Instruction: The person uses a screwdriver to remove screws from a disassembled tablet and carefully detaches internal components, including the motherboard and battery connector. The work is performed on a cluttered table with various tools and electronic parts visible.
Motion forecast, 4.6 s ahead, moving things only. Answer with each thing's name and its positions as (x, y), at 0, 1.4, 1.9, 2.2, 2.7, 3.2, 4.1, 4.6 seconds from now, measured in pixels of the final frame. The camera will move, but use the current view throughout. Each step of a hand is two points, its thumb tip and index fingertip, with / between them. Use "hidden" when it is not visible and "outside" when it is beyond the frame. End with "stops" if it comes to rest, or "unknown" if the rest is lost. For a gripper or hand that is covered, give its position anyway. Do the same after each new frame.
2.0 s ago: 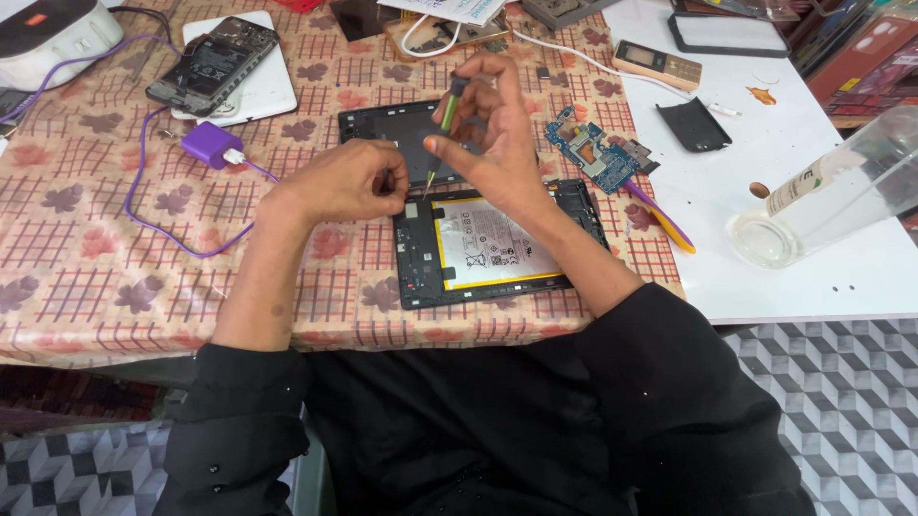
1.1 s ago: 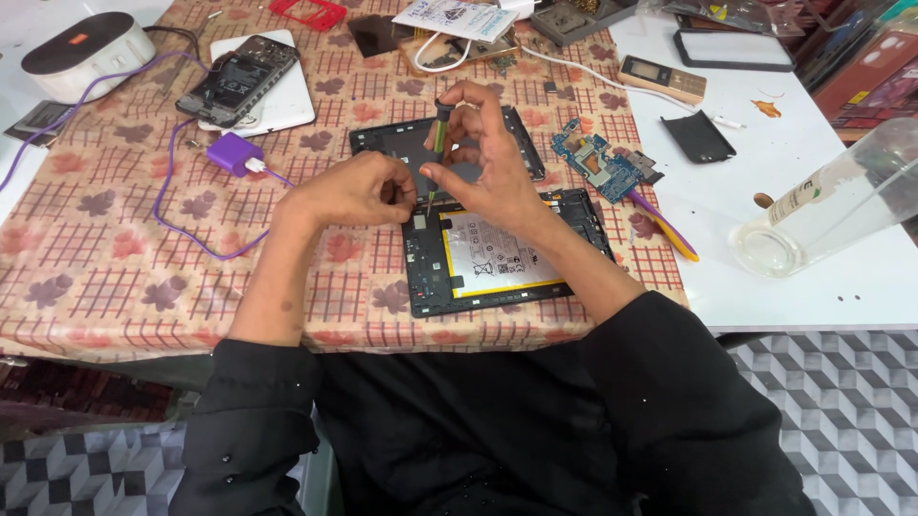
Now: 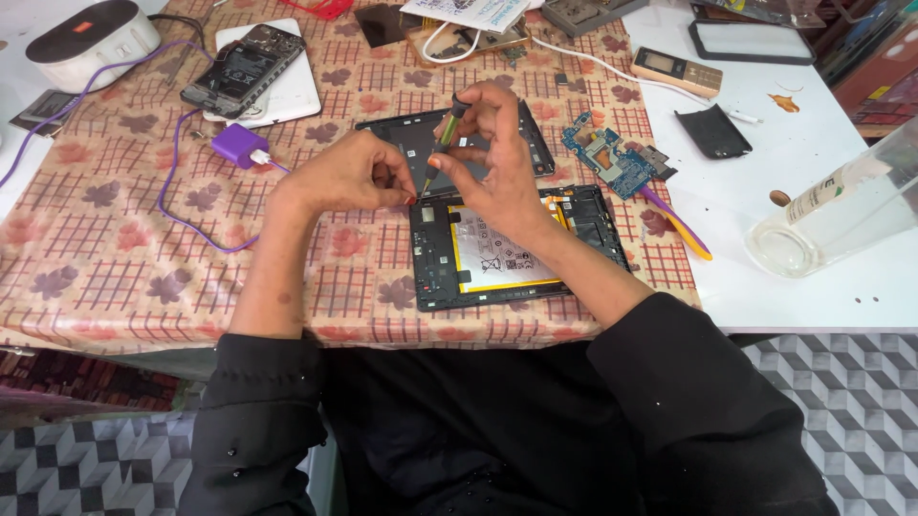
green and black precision screwdriver: (442, 145) (448, 137) (461, 124) (461, 126) (449, 156) (447, 161) stops
left hand: (422, 205)/(427, 197) (430, 206)/(434, 193) (444, 213)/(450, 188) (451, 198)/(448, 185) (433, 169)/(449, 128) (425, 164)/(436, 139) (436, 152)/(449, 137) (444, 176)/(447, 163)
right hand: (425, 150)/(457, 77) (431, 142)/(471, 71) (441, 126)/(488, 52) (440, 126)/(488, 51) (434, 168)/(442, 90) (437, 174)/(440, 98) (439, 182)/(441, 115) (441, 182)/(445, 114)

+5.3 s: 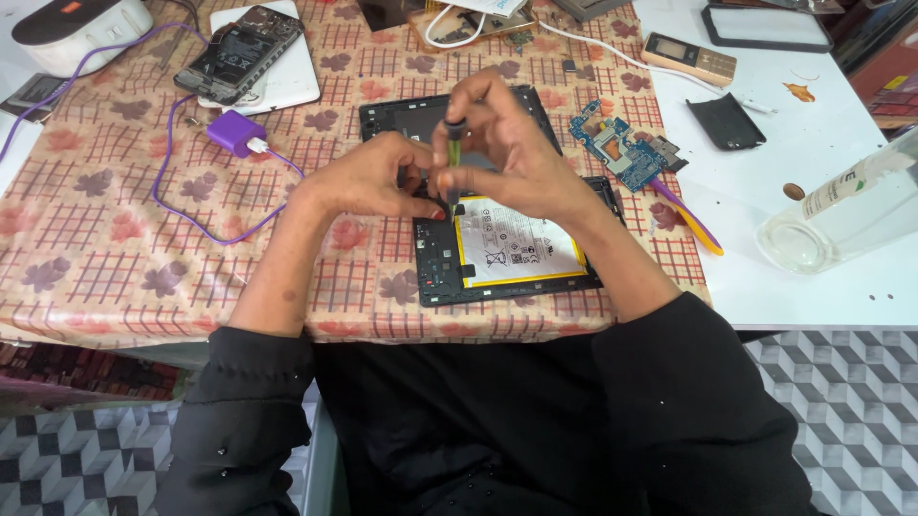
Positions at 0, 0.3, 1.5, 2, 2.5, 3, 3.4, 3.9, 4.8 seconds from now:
green and black precision screwdriver: (453, 163) (450, 162) (457, 159) (452, 152) (458, 146) (476, 123) (473, 131) (441, 161) (432, 184)
left hand: (447, 222)/(440, 200) (450, 223)/(441, 200) (451, 228)/(458, 216) (449, 232)/(457, 219) (458, 231)/(454, 218) (460, 236)/(464, 225) (467, 201)/(463, 183) (426, 110)/(426, 98) (446, 175)/(450, 167)
right hand: (441, 185)/(456, 122) (442, 184)/(449, 115) (440, 177)/(465, 107) (454, 163)/(453, 91) (453, 157)/(459, 81) (466, 131)/(493, 44) (467, 139)/(497, 51) (434, 175)/(455, 101) (421, 205)/(436, 133)

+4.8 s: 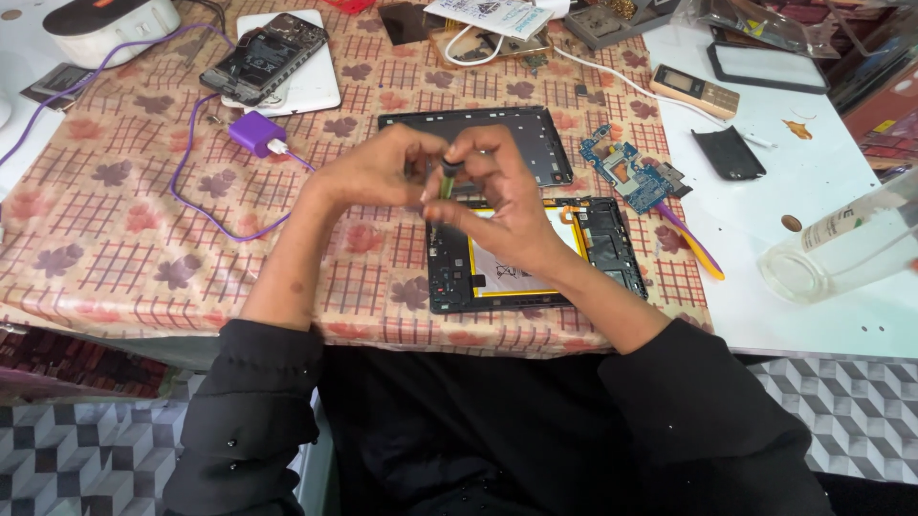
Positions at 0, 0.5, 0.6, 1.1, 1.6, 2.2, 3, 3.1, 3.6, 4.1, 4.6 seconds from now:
green and black precision screwdriver: (445, 195) (445, 187) (445, 188) (443, 183) (451, 181) (445, 183) (470, 155) (473, 153) (478, 144) (483, 139) (457, 167)
left hand: (458, 188)/(462, 180) (453, 232)/(426, 194) (451, 230)/(424, 192) (443, 231)/(441, 212) (439, 229)/(440, 211) (442, 234)/(439, 212) (435, 244)/(450, 244) (432, 245)/(448, 244) (419, 237)/(431, 226) (416, 241)/(421, 226) (439, 229)/(430, 218)
right hand: (432, 215)/(452, 147) (438, 194)/(454, 127) (436, 202)/(448, 132) (432, 203)/(451, 128) (439, 195)/(461, 130) (436, 196)/(447, 130) (460, 160)/(492, 87) (463, 157)/(495, 83) (464, 146)/(497, 68) (471, 140)/(503, 60) (444, 175)/(472, 98)

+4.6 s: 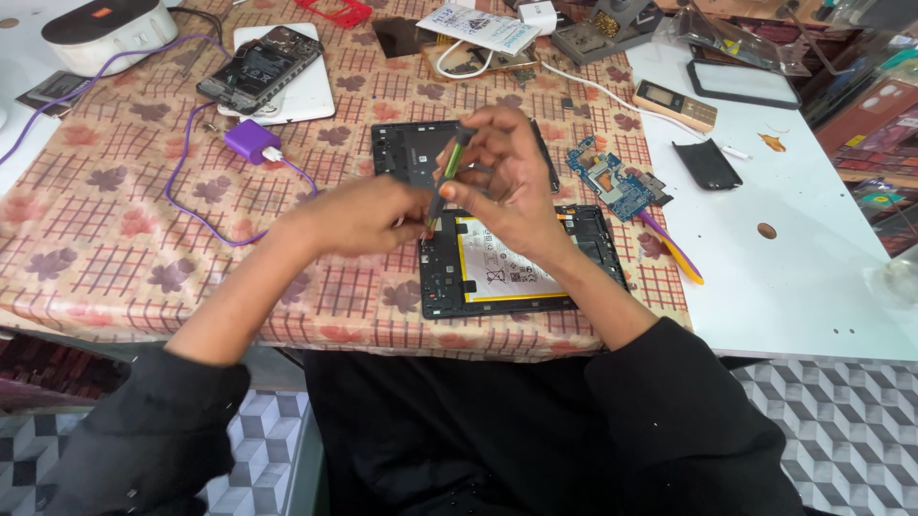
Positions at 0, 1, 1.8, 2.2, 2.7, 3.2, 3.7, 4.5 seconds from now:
green and black precision screwdriver: (448, 175) (433, 197) (436, 194) (444, 184) (451, 199) (440, 223) stops
left hand: (430, 236)/(421, 225) (432, 247)/(428, 226) (422, 255)/(430, 242) (423, 250)/(431, 237) (429, 256)/(431, 245) (429, 260)/(430, 243) (450, 167)/(444, 146) (442, 147)/(436, 128)
right hand: (435, 182)/(462, 109) (426, 213)/(440, 148) (428, 217)/(446, 147) (439, 201)/(455, 129) (451, 221)/(462, 140) (442, 250)/(442, 171) (444, 255)/(438, 183) (437, 262)/(439, 183)

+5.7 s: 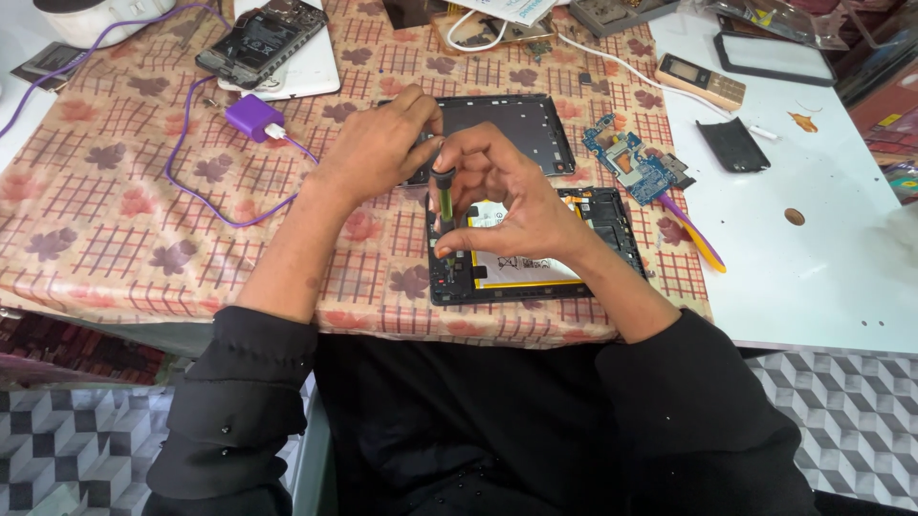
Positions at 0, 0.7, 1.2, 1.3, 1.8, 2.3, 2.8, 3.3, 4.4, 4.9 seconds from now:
green and black precision screwdriver: (446, 214) (439, 228) (443, 220) (444, 217) (441, 237) (448, 225) (451, 230) (454, 225) (494, 155) (488, 200)
left hand: (449, 139)/(444, 114) (443, 144)/(439, 119) (448, 145)/(440, 119) (447, 144)/(440, 118) (448, 146)/(440, 123) (452, 219)/(453, 183) (443, 222)/(452, 194) (449, 238)/(455, 225) (439, 285)/(442, 275) (435, 283)/(441, 264)
right hand: (441, 248)/(445, 168) (443, 262)/(431, 183) (444, 257)/(438, 172) (444, 254)/(440, 168) (449, 264)/(433, 194) (456, 243)/(454, 181) (461, 252)/(448, 185) (462, 258)/(457, 186) (491, 175)/(527, 98) (491, 213)/(500, 137)

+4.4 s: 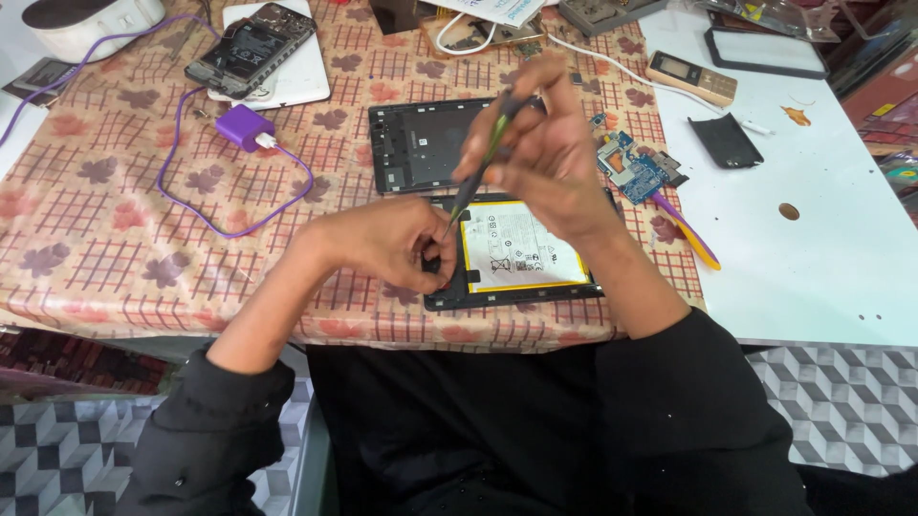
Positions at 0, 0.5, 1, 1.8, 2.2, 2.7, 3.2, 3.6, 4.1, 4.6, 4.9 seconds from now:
green and black precision screwdriver: (485, 158) (480, 203) (460, 225) (448, 227) (444, 233) (447, 230) (451, 230) (447, 232) (451, 226) (489, 207) (468, 228)
left hand: (435, 289)/(438, 279) (431, 287)/(437, 268) (435, 284)/(436, 266) (442, 280)/(430, 265) (440, 282)/(427, 264) (442, 279)/(423, 265) (440, 277)/(430, 261) (434, 278)/(419, 259) (438, 288)/(416, 267) (440, 289)/(437, 274) (436, 284)/(438, 262)
right hand: (482, 178)/(515, 100) (483, 216)/(489, 140) (467, 241)/(459, 175) (453, 242)/(453, 182) (451, 247)/(446, 192) (453, 245)/(451, 189) (454, 244)/(453, 186) (451, 256)/(445, 197) (451, 239)/(454, 180) (488, 223)/(508, 150) (471, 245)/(479, 180)

